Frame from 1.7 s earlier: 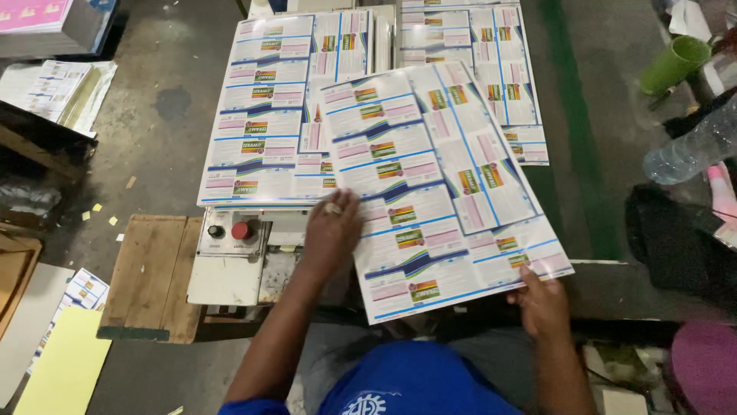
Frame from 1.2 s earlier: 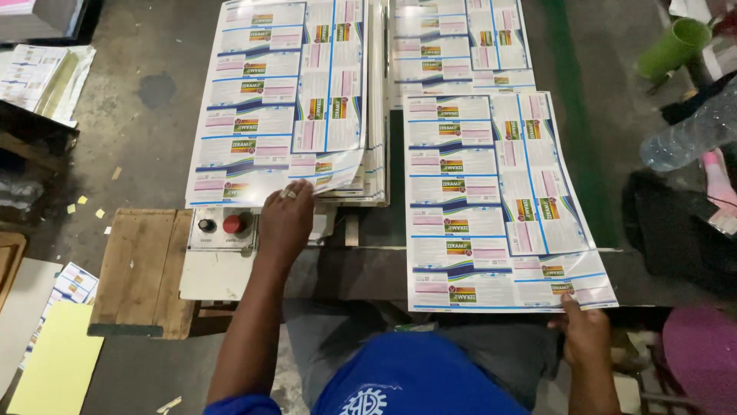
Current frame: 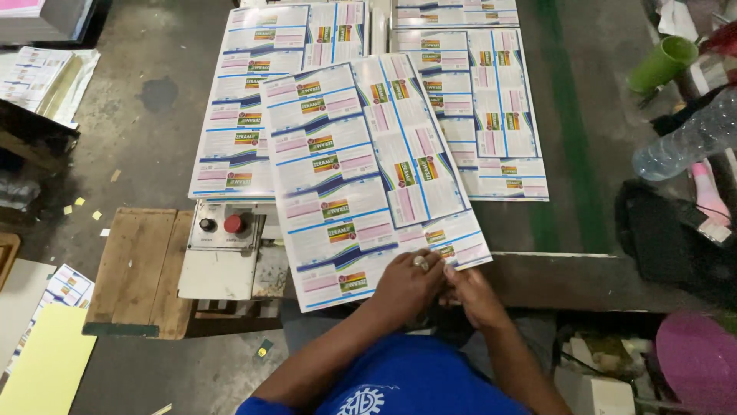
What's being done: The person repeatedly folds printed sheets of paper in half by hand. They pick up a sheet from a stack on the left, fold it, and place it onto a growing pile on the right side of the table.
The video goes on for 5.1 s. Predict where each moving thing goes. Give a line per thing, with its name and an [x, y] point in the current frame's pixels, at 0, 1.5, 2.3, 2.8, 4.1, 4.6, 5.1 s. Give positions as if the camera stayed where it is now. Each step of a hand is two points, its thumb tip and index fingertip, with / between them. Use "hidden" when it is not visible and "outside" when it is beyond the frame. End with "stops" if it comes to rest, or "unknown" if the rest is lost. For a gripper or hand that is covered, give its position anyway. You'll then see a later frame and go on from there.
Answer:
printed sheet: [366, 175] [479, 164] [461, 25] [461, 25] [461, 25] hidden hidden
printed sheet: [259, 71] [314, 133] [384, 176] [489, 190] [470, 49] stops
printed sheet: hidden hidden [280, 95] [280, 95] [347, 155] [428, 182] [489, 201]
left hand: [440, 283]/[442, 264] [345, 226]/[346, 222] [439, 288]/[438, 264] [345, 216]/[322, 181] [412, 264]/[416, 249] [364, 216]/[360, 194] [325, 202]/[321, 183]
right hand: [450, 268]/[439, 260] [530, 249]/[529, 244] [458, 274]/[450, 265] [555, 303]/[550, 296] [460, 272]/[456, 256] [524, 271]/[517, 269] [568, 313]/[565, 307]

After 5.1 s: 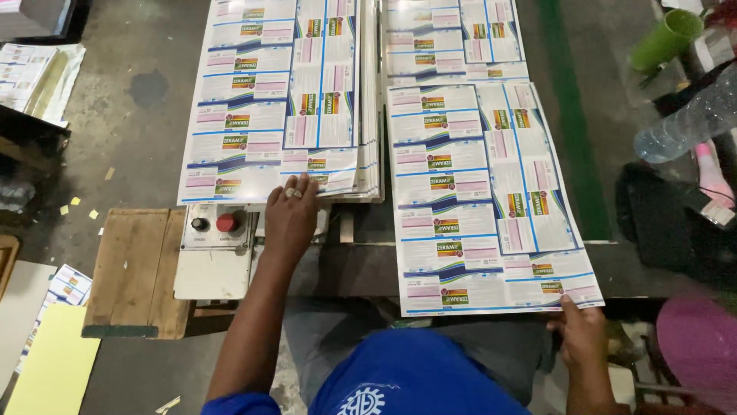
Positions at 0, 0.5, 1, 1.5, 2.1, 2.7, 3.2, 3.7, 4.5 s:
printed sheet: [481, 194] [467, 159] [445, 51] [445, 51] [445, 51] [445, 51] [445, 51] hidden hidden
printed sheet: [276, 92] [288, 118] [318, 141] [384, 176] [478, 189] [460, 149] [438, 49] stops
printed sheet: hidden hidden [226, 95] [226, 95] [226, 95] [270, 120] [291, 161] [368, 183] [468, 189]
left hand: [316, 199]/[311, 180] [328, 213]/[329, 200] [380, 245]/[385, 228] [400, 243]/[395, 220] [316, 201]/[303, 175] [325, 218]/[325, 207] [382, 251]/[381, 237] [412, 256]/[407, 236] [313, 199]/[303, 178]
right hand: [565, 298]/[562, 292] [536, 248]/[531, 244] [495, 260]/[494, 245] [489, 255]/[482, 253] [562, 288]/[561, 282] [530, 234]/[527, 229] [480, 257]/[477, 241] [478, 260]/[471, 257] [570, 286]/[568, 278]

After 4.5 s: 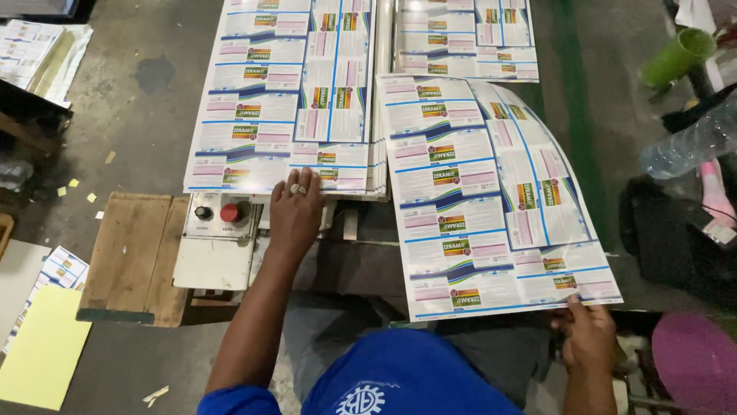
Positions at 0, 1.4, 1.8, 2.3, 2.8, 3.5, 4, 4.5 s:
printed sheet: [486, 194] outside outside outside outside outside hidden hidden
printed sheet: [286, 88] [308, 106] [378, 144] [501, 155] [487, 116] outside stops
printed sheet: hidden [242, 28] [242, 28] [242, 28] [312, 52] [380, 141] [481, 171] [480, 149]
printed sheet: hidden hidden hidden hidden hidden [265, 61] [265, 61] [295, 106]
left hand: [322, 195]/[314, 173] [339, 222]/[340, 205] [430, 264]/[428, 241] [350, 205]/[326, 166] [318, 189]/[320, 182] [438, 264]/[440, 244] [331, 199]/[301, 162] [311, 193]/[313, 188]
right hand: [573, 298]/[570, 289] [496, 185]/[505, 176] [445, 241]/[435, 238] [557, 258]/[553, 252] [521, 204]/[516, 199] [444, 244]/[432, 235] [547, 265]/[546, 258] [539, 230]/[538, 224]

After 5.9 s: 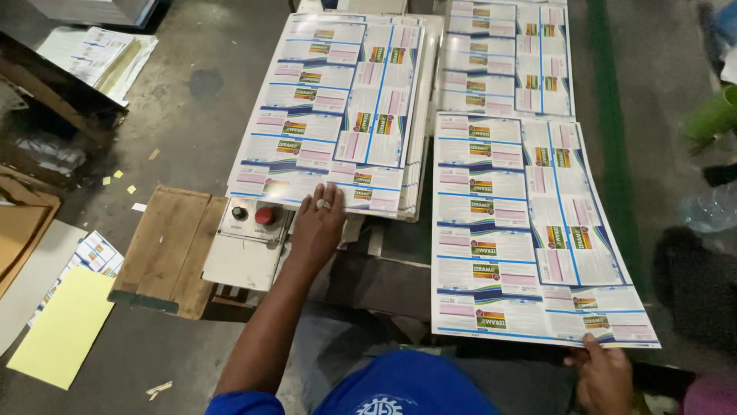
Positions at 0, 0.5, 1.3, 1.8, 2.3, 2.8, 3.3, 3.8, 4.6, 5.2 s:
printed sheet: [527, 221] [511, 204] [531, 62] [531, 62] [531, 62] [531, 62] [531, 62] hidden hidden hidden
printed sheet: [332, 110] [370, 134] [440, 201] [535, 220] [540, 226] [524, 175] [561, 62] stops
printed sheet: hidden hidden [353, 100] [353, 100] [390, 113] [390, 126] [481, 172] [493, 197] [525, 204] [553, 54]
printed sheet: hidden hidden hidden hidden hidden hidden [376, 91] [376, 91] [372, 118] [423, 169]
left hand: [340, 214]/[334, 188] [357, 221]/[356, 215] [464, 308]/[466, 283] [362, 222]/[347, 186] [357, 211]/[355, 207] [367, 225]/[366, 219] [440, 284]/[445, 270] [373, 211]/[367, 187] [361, 211]/[359, 208] [432, 279]/[437, 266]
right hand: [586, 335]/[584, 325] [550, 312]/[546, 305] [480, 292]/[469, 287] [579, 338]/[575, 330] [564, 352]/[558, 347] [545, 276]/[540, 272] [475, 303]/[469, 280] [550, 304]/[545, 297] [562, 325]/[557, 316] [498, 302]/[493, 285]

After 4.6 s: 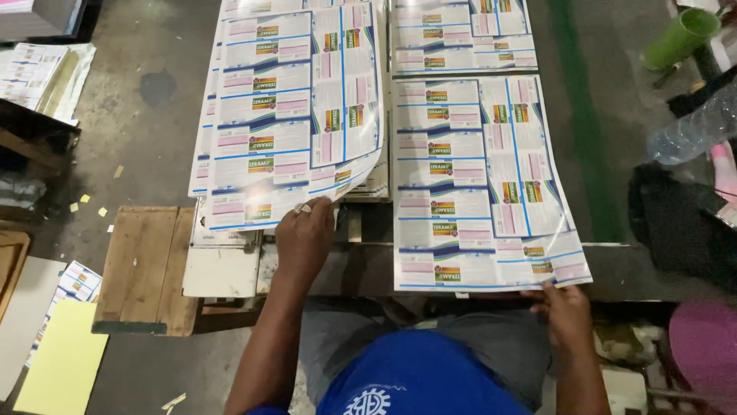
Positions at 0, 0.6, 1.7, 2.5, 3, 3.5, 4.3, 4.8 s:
printed sheet: [481, 178] [460, 21] [460, 21] [460, 21] [460, 21] hidden hidden hidden
printed sheet: [297, 115] [364, 167] [495, 199] [459, 35] stops
printed sheet: hidden [234, 89] [284, 99] [315, 144] [399, 187] [497, 195] [480, 173] [468, 146]
printed sheet: hidden hidden hidden [276, 94] [276, 94] [276, 94] [301, 144] [340, 206]
left hand: [328, 206]/[326, 202] [411, 262]/[414, 249] [302, 188]/[301, 186] [360, 237]/[363, 225] [407, 254]/[404, 227] [323, 210]/[315, 185] [346, 221]/[343, 220] [419, 284]/[423, 268]
right hand: [547, 282]/[542, 275] [483, 272]/[476, 255] [566, 306]/[564, 300] [525, 273]/[529, 260] [488, 265]/[480, 262] [565, 303]/[562, 295] [535, 259]/[531, 256] [462, 282]/[454, 269]

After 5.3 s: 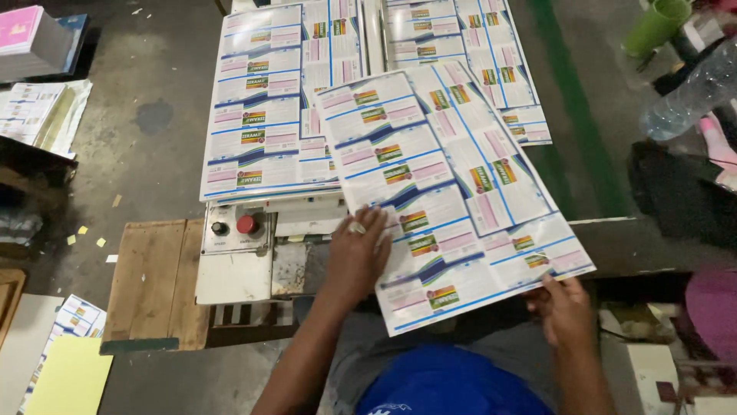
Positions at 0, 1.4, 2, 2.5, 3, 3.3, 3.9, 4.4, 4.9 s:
printed sheet: [440, 190] [539, 66] [539, 66] [539, 66] [539, 66] [539, 66] [539, 66] hidden hidden
printed sheet: [286, 95] [385, 262] [505, 296] [572, 237] [541, 219] [524, 166] [602, 92] stops
printed sheet: hidden [301, 119] [301, 119] [301, 119] [318, 137] [337, 158] [409, 191] [508, 192] [512, 194]
printed sheet: hidden hidden hidden hidden hidden [368, 138] [368, 138] [368, 138] [409, 161]
left hand: [387, 239]/[383, 215] [407, 280]/[405, 272] [469, 303]/[469, 281] [351, 210]/[325, 179] [346, 212]/[343, 213] [375, 235]/[372, 232] [472, 289]/[474, 265] [363, 194]/[336, 162] [351, 212]/[353, 199]
right hand: [546, 276]/[541, 268] [540, 258]/[544, 238] [512, 299]/[504, 291] [586, 305]/[582, 295] [560, 281]/[555, 270] [543, 224]/[537, 217] [495, 266]/[482, 261] [591, 281]/[587, 274] [597, 291]/[591, 285]

